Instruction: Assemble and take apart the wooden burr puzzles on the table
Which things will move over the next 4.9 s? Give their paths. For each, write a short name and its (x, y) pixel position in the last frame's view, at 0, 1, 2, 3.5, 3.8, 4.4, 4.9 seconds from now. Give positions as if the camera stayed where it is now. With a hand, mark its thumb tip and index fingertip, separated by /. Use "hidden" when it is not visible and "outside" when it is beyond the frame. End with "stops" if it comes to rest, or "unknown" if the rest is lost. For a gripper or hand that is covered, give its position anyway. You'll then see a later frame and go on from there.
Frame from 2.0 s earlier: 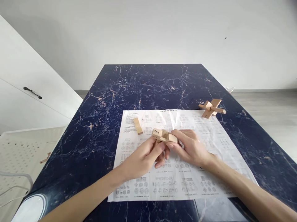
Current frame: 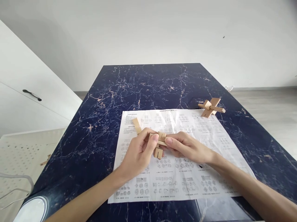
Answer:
notched wooden block marked 1: (160, 146) (159, 151) (160, 153) (148, 125) (150, 126) (156, 132) (150, 127)
notched wooden block marked 3: (160, 140) (161, 142) (162, 144) (148, 123) (148, 123) (154, 127) (148, 122)
notched wooden block marked 2: (137, 126) (137, 126) (137, 126) (161, 139) (164, 127) (173, 132) (160, 129)
left hand: (159, 135)/(160, 143) (161, 133)/(159, 149) (160, 134)/(159, 150) (156, 129)/(153, 122) (162, 136)/(151, 118) (166, 144)/(155, 122) (161, 136)/(149, 118)
right hand: (164, 141)/(172, 157) (163, 138)/(180, 154) (162, 140)/(179, 155) (156, 147)/(156, 130) (166, 130)/(162, 120) (173, 121)/(167, 133) (166, 130)/(160, 127)

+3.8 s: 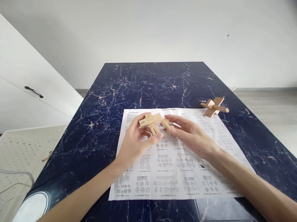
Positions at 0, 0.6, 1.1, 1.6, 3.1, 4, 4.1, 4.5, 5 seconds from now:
notched wooden block marked 1: (152, 125) (157, 130) (151, 125) (155, 129) (160, 138) (165, 145) (165, 144) (165, 141) (188, 105)
notched wooden block marked 3: (150, 121) (155, 126) (150, 120) (154, 124) (157, 132) (166, 138) (165, 137) (161, 141) (187, 104)
notched wooden block marked 2: (167, 125) (176, 131) (163, 128) (165, 128) (163, 136) (166, 142) (165, 141) (167, 146) (189, 104)
left hand: (164, 134)/(153, 116) (168, 142)/(157, 120) (163, 135)/(151, 116) (168, 138)/(155, 120) (170, 149)/(164, 126) (176, 162)/(171, 132) (174, 159)/(169, 130) (170, 151)/(169, 129) (163, 139)/(158, 121)
right hand: (169, 129)/(164, 118) (176, 119)/(169, 131) (168, 128)/(161, 125) (172, 130)/(166, 126) (169, 139)/(162, 134) (172, 140)/(181, 146) (171, 138)/(181, 148) (170, 133)/(182, 149) (189, 107)/(185, 117)

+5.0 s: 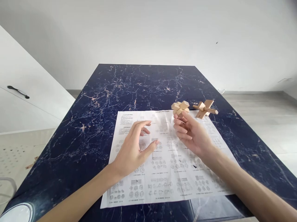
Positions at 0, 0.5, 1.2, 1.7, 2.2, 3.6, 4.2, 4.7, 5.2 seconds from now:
notched wooden block marked 1: (180, 109) (197, 112) (193, 115) stops
notched wooden block marked 3: (180, 107) (194, 114) stops
notched wooden block marked 2: (181, 107) (194, 110) stops
flat slotted wooden piece marked 1: (205, 109) (205, 109) (205, 109) (205, 109) (205, 109) (205, 109) (204, 108) (205, 108) (226, 106)
flat slotted wooden piece marked 2: (202, 108) (202, 108) (202, 108) (202, 108) (202, 108) (202, 108) (202, 106) (204, 106) (224, 108)
flat slotted wooden piece marked 3: (207, 110) (207, 110) (207, 110) (207, 110) (207, 110) (207, 110) (199, 107) (200, 107) (219, 105)
left hand: (157, 141)/(152, 124) (157, 140)/(155, 128) (158, 144)/(160, 145) (158, 144)/(160, 146) (158, 145)/(160, 145) (160, 146)/(161, 151) stops
right hand: (182, 109)/(178, 120) (188, 109)/(182, 115) (158, 133)/(161, 142) (158, 134)/(161, 143) (158, 134)/(161, 143) (183, 116)/(180, 123) (209, 102)/(205, 100) (209, 100)/(206, 100) (224, 96)/(223, 97)

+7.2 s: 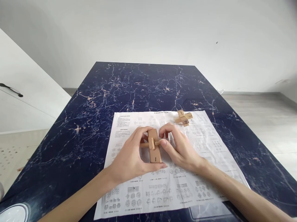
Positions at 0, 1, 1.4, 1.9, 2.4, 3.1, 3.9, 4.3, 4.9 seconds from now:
flat slotted wooden piece marked 1: (154, 146) (149, 142) (142, 138) (122, 120) (122, 122) (115, 120) stops
flat slotted wooden piece marked 2: (152, 144) (148, 137) (152, 144) (150, 140) (152, 138) (149, 140) stops
flat slotted wooden piece marked 3: (151, 144) (154, 140) (159, 139) (155, 139) (156, 137) (153, 138) (154, 137) (156, 135) (157, 134)
left hand: (168, 166)/(156, 132) (163, 158)/(150, 130) (158, 154)/(143, 122) (134, 125)/(117, 112) (134, 123)/(119, 106) (159, 159)/(152, 122) (155, 155)/(151, 124) (154, 153)/(150, 123) (154, 153)/(149, 124)
right hand: (161, 140)/(161, 138) (162, 137)/(161, 141) (162, 138)/(160, 140) (163, 138)/(162, 141) (163, 135)/(164, 140) (161, 135)/(160, 142) (163, 132)/(163, 140) (165, 130)/(166, 139) (166, 128)/(167, 137)

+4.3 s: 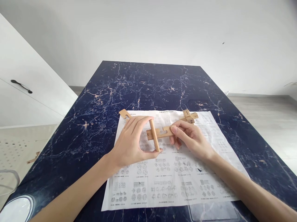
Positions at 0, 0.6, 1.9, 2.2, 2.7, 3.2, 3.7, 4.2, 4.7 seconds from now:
flat slotted wooden piece marked 2: (154, 136) (155, 136) (153, 134) (154, 135) (140, 119) (132, 118) (131, 118) (134, 115) (134, 115)
flat slotted wooden piece marked 3: (162, 132) (164, 131) (167, 129) (169, 129) (169, 124) (168, 125) (166, 127) (167, 127) (157, 128)
left hand: (160, 150)/(157, 120) (159, 149)/(156, 121) (159, 148)/(153, 120) (160, 149)/(155, 121) (151, 130)/(137, 109) (142, 125)/(131, 109) (141, 124)/(130, 108) (141, 121)/(137, 106) (153, 134)/(152, 125)
right hand: (171, 128)/(171, 136) (173, 126)/(172, 135) (177, 123)/(178, 133) (178, 122)/(177, 132) (180, 119)/(179, 129) (176, 121)/(177, 130) (174, 122)/(176, 132) (174, 122)/(174, 130) (170, 130)/(167, 129)

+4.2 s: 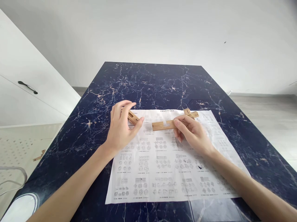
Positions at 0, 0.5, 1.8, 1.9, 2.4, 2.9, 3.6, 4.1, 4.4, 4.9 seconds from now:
notched wooden block marked 1: (188, 113) (188, 113) (188, 113) (188, 113) (188, 113) (188, 113) (188, 116) (170, 129) (161, 135) (162, 131)
notched wooden block marked 3: (193, 115) (193, 115) (193, 115) (193, 115) (193, 115) (193, 115) (188, 118) (170, 129) (164, 133) (165, 133)
notched wooden block marked 2: hidden (191, 120) (191, 120) (191, 120) (191, 120) (191, 120) (191, 121) (173, 133) (168, 141) (165, 139)
flat slotted wooden piece marked 3: (167, 125) (158, 126) (131, 113) (130, 113) (139, 108) stops
left hand: (142, 119)/(139, 105) (154, 131)/(152, 124) (121, 112)/(124, 109) (123, 112)/(127, 109) (132, 115)/(137, 116) (143, 133)/(145, 143) (144, 134)/(146, 143) (156, 139)/(156, 130) (163, 149)/(161, 132) (161, 144)/(158, 128)
right hand: (175, 120)/(175, 128) (171, 128)/(167, 127) (169, 130)/(166, 129) (169, 130)/(167, 130) (169, 130)/(166, 130) (184, 120)/(182, 115) (185, 119)/(184, 108) (170, 134)/(168, 119) (163, 143)/(161, 131) (165, 144)/(160, 129)

